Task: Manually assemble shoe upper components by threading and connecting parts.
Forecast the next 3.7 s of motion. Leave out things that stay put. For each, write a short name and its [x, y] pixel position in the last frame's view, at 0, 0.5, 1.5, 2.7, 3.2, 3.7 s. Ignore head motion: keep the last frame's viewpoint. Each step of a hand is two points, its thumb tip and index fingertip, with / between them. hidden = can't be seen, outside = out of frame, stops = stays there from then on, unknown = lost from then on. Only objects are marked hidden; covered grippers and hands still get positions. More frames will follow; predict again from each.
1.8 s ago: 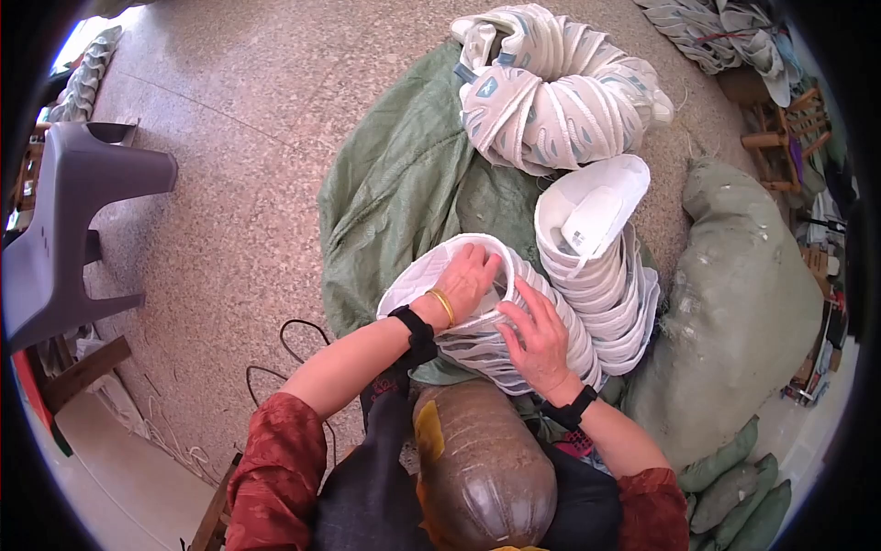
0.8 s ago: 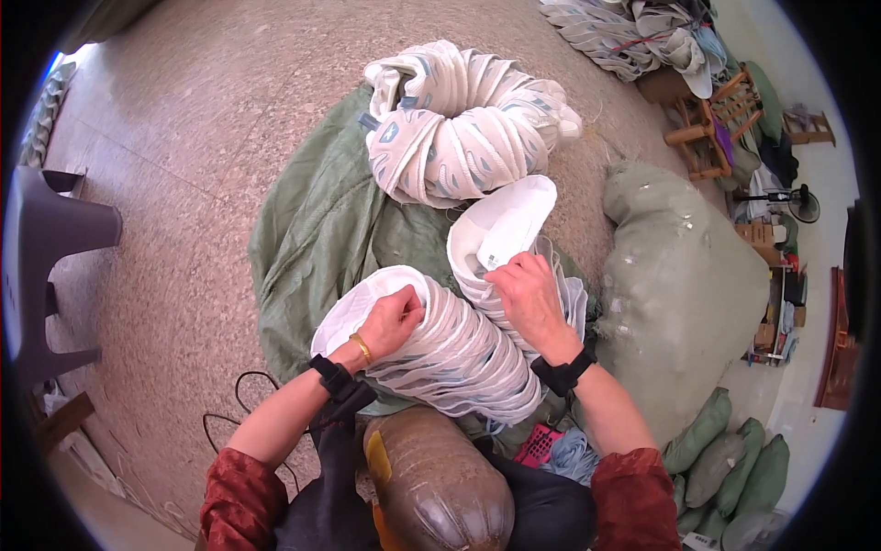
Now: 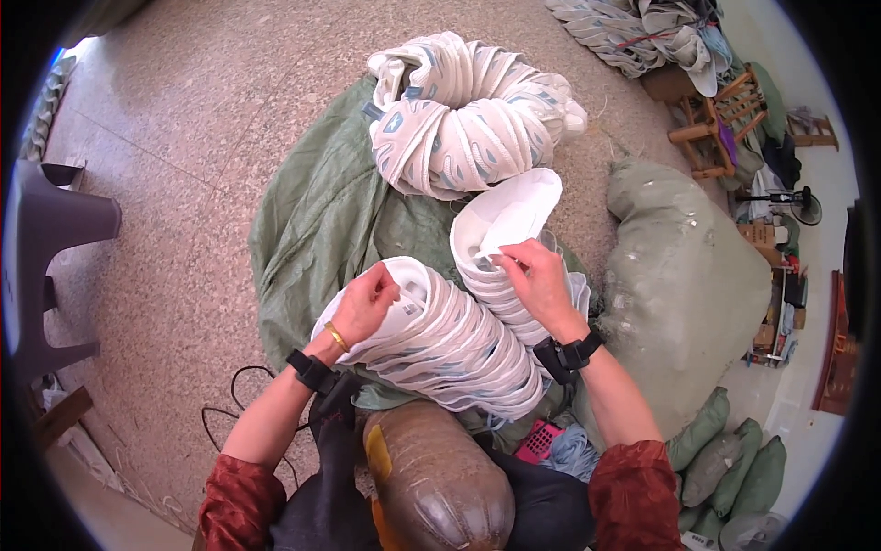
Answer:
white tying string: [489, 258] [478, 238] [387, 255] [430, 268] [443, 256] [443, 261]
left hand: [395, 288]/[389, 289] [371, 275]/[364, 278] [417, 286]/[405, 275] [418, 274]/[410, 277] [369, 275]/[359, 283] [442, 301]/[436, 280]
right hand: [505, 261]/[501, 254] [488, 227]/[483, 232] [394, 231]/[390, 261] [439, 279]/[453, 289] [448, 273]/[452, 284] [451, 274]/[453, 282]

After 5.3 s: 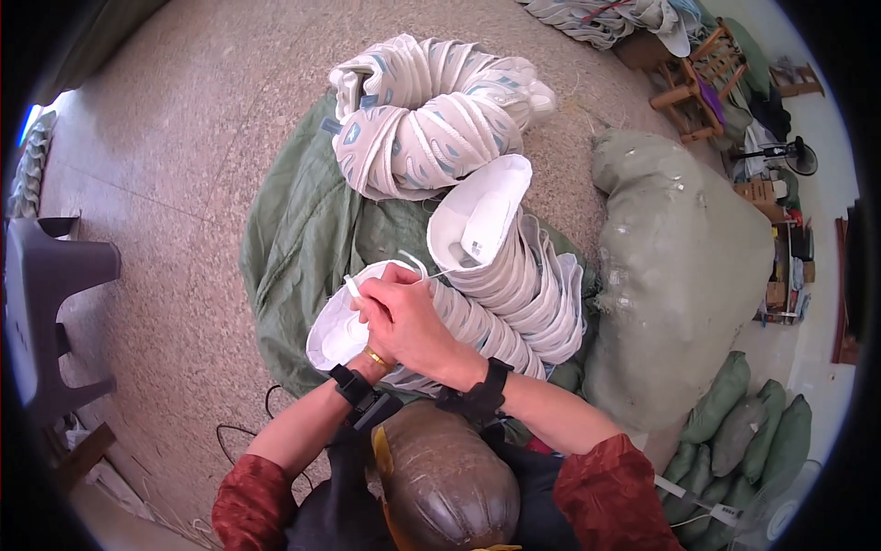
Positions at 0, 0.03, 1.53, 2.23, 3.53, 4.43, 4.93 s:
stack of white shoe uppers: [447, 328] [447, 328] [447, 328] [447, 328] [469, 355] [466, 350] [497, 357]
stack of white shoe uppers: [509, 269] [509, 269] [509, 269] [539, 252] [539, 255] [541, 251] [555, 259]
white tying string: [413, 273] [417, 272] [425, 266] [463, 267] [488, 302] [494, 298] [545, 322]
left hand: [426, 299]/[420, 284] [426, 297]/[421, 283] [434, 269]/[431, 268] [415, 240]/[423, 248] [455, 286]/[447, 283] [471, 303]/[469, 308] [528, 301]/[528, 311]
right hand: [367, 293]/[369, 290] [367, 295]/[368, 291] [446, 286]/[448, 287] [499, 280]/[493, 278] [526, 317]/[537, 319] [526, 315]/[518, 317] [578, 298]/[573, 324]

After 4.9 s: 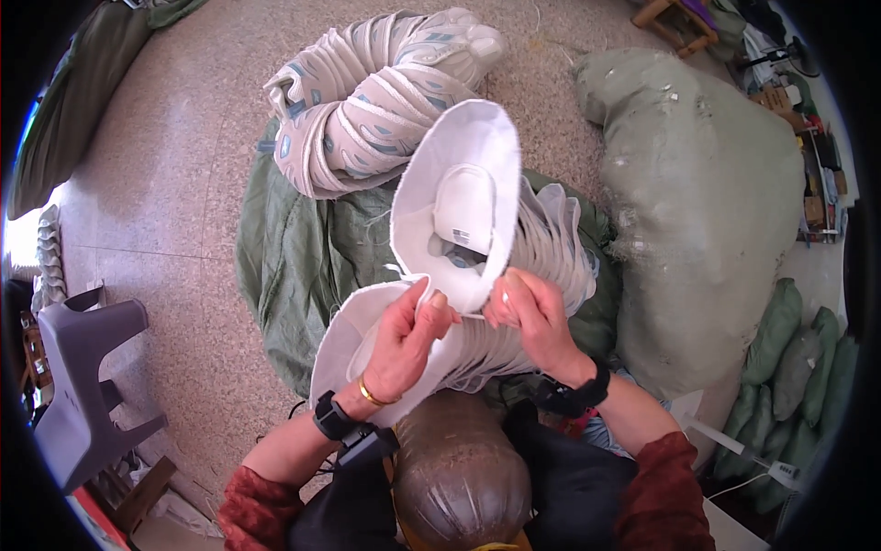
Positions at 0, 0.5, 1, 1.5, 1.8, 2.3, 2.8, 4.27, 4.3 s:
stack of white shoe uppers: [447, 351] [451, 348] [442, 334] [419, 348] [401, 357] stops
white tying string: [465, 314] [468, 309] [453, 287] [381, 271] [386, 280] [351, 281] [378, 278] [390, 294] [392, 294]
left hand: [435, 294]/[449, 302] [435, 279]/[446, 285] [431, 270]/[430, 275] [410, 286]/[407, 281] [380, 270]/[387, 301] [339, 270]/[354, 282] [383, 295]/[368, 278] [382, 298]/[377, 296] [383, 299]/[377, 295]
right hand: [507, 278]/[509, 311] [495, 300]/[512, 308] [485, 246]/[491, 278] [372, 267]/[384, 272] [387, 291]/[387, 273] [376, 293]/[382, 293] [380, 282]/[389, 284] [396, 287]/[392, 278] [395, 292]/[390, 281]

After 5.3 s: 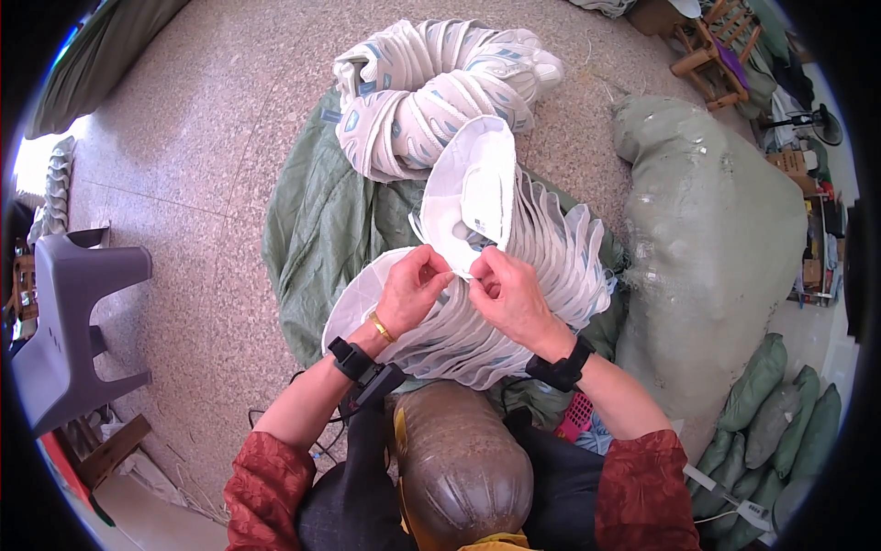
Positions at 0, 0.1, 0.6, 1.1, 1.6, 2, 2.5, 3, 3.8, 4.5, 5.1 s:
stack of white shoe uppers: [447, 337] [447, 337] [447, 337] [447, 337] [495, 326] [515, 332] [538, 331] [649, 399] outside outside [657, 548]
stack of white shoe uppers: [516, 225] [516, 225] [516, 225] [516, 225] [516, 225] [523, 231] [528, 236] [611, 249] [734, 484] [670, 528] [653, 538]
white tying string: [461, 277] [461, 276] [463, 277] [474, 278] [500, 279] [504, 283] [520, 285] [675, 358] [748, 529] [702, 539] [696, 525]
left hand: [448, 275]/[443, 272] [449, 273]/[444, 272] [448, 270]/[441, 269] [444, 261]/[436, 257] [465, 272]/[453, 259] [520, 333]/[496, 311] [537, 311]/[530, 287] [630, 384]/[629, 322] unknown
right hand: [475, 280]/[482, 272] [474, 282]/[481, 276] [488, 284]/[484, 278] [514, 288]/[509, 287] [568, 314]/[568, 309] [605, 334]/[607, 326] [615, 328]/[616, 315] [701, 407]/[703, 388] outside outside outside

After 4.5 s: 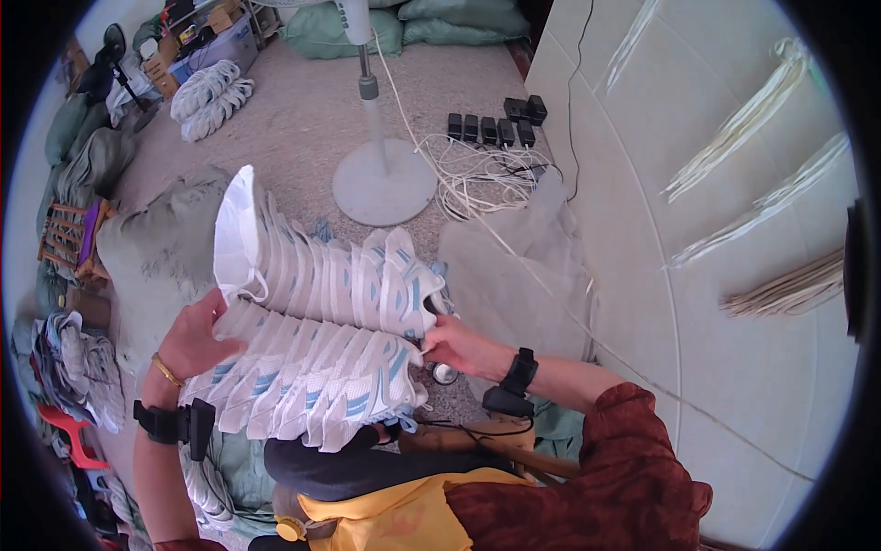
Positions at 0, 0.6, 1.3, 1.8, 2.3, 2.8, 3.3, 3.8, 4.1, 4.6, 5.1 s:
stack of white shoe uppers: [310, 375] [328, 327] [478, 251] [486, 277] [491, 294] stops
stack of white shoe uppers: [330, 269] [383, 255] [541, 239] [542, 248] [549, 260] [557, 260] stops
white tying string: [252, 291] [296, 236] [441, 227] [497, 225] [510, 251] [515, 256] stops
dark metal thermos: hidden hidden [439, 368] [439, 368] [439, 368] [439, 368] [427, 374] [452, 408] stops
left hand: [237, 344]/[218, 318] [269, 247]/[274, 221] [292, 293]/[284, 282] [303, 314]/[295, 306] [271, 348]/[266, 345] [231, 425]/[227, 421] [252, 466]/[248, 464] [259, 483]/[255, 482] [261, 492]/[257, 489] [265, 498]/[261, 496] [266, 507]/[261, 507]
right hand: [423, 342]/[407, 327] [458, 309]/[446, 304] [547, 272]/[542, 270] [566, 285]/[564, 283] [548, 335]/[550, 329] [481, 358]/[495, 354] [417, 396]/[405, 373] [441, 429]/[428, 412] [441, 432]/[426, 416] [440, 430]/[430, 415] [445, 436]/[434, 422]

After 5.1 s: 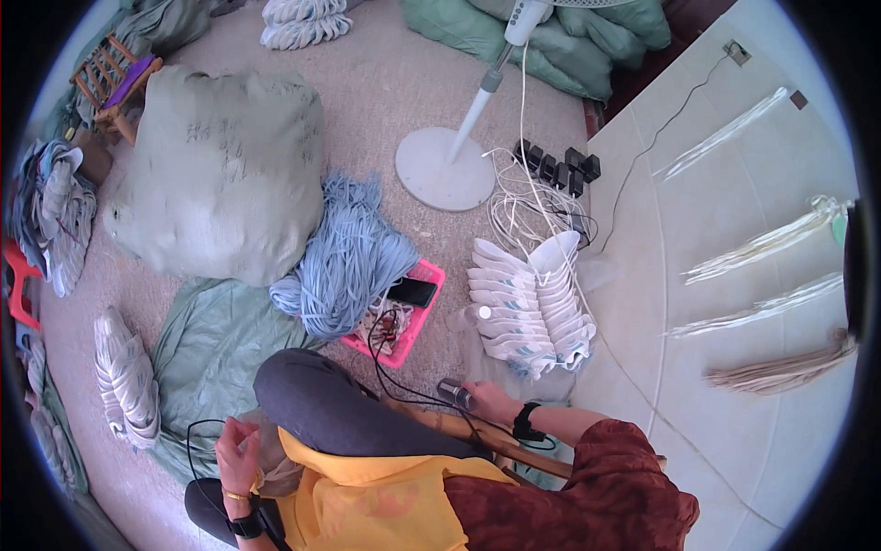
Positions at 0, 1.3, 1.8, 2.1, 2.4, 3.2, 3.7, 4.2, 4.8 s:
clear plastic bottle with white cap: [474, 315] [472, 307] [466, 244] [478, 196] [485, 180] [475, 171] hidden hidden hidden
left hand: [255, 436]/[247, 434] [259, 417]/[251, 414] [263, 405]/[254, 398] [257, 374]/[251, 371] [267, 345]/[260, 348] [240, 388]/[236, 388] [173, 488]/[171, 490] [140, 505]/[140, 509] [114, 435]/[105, 439]
right hand: [470, 403]/[463, 387] [473, 307]/[475, 287] [474, 240]/[476, 228] [481, 190]/[485, 181] [488, 172]/[491, 163] [466, 190]/[472, 173] [332, 237]/[324, 228] [159, 382]/[156, 379] [120, 368]/[119, 367]

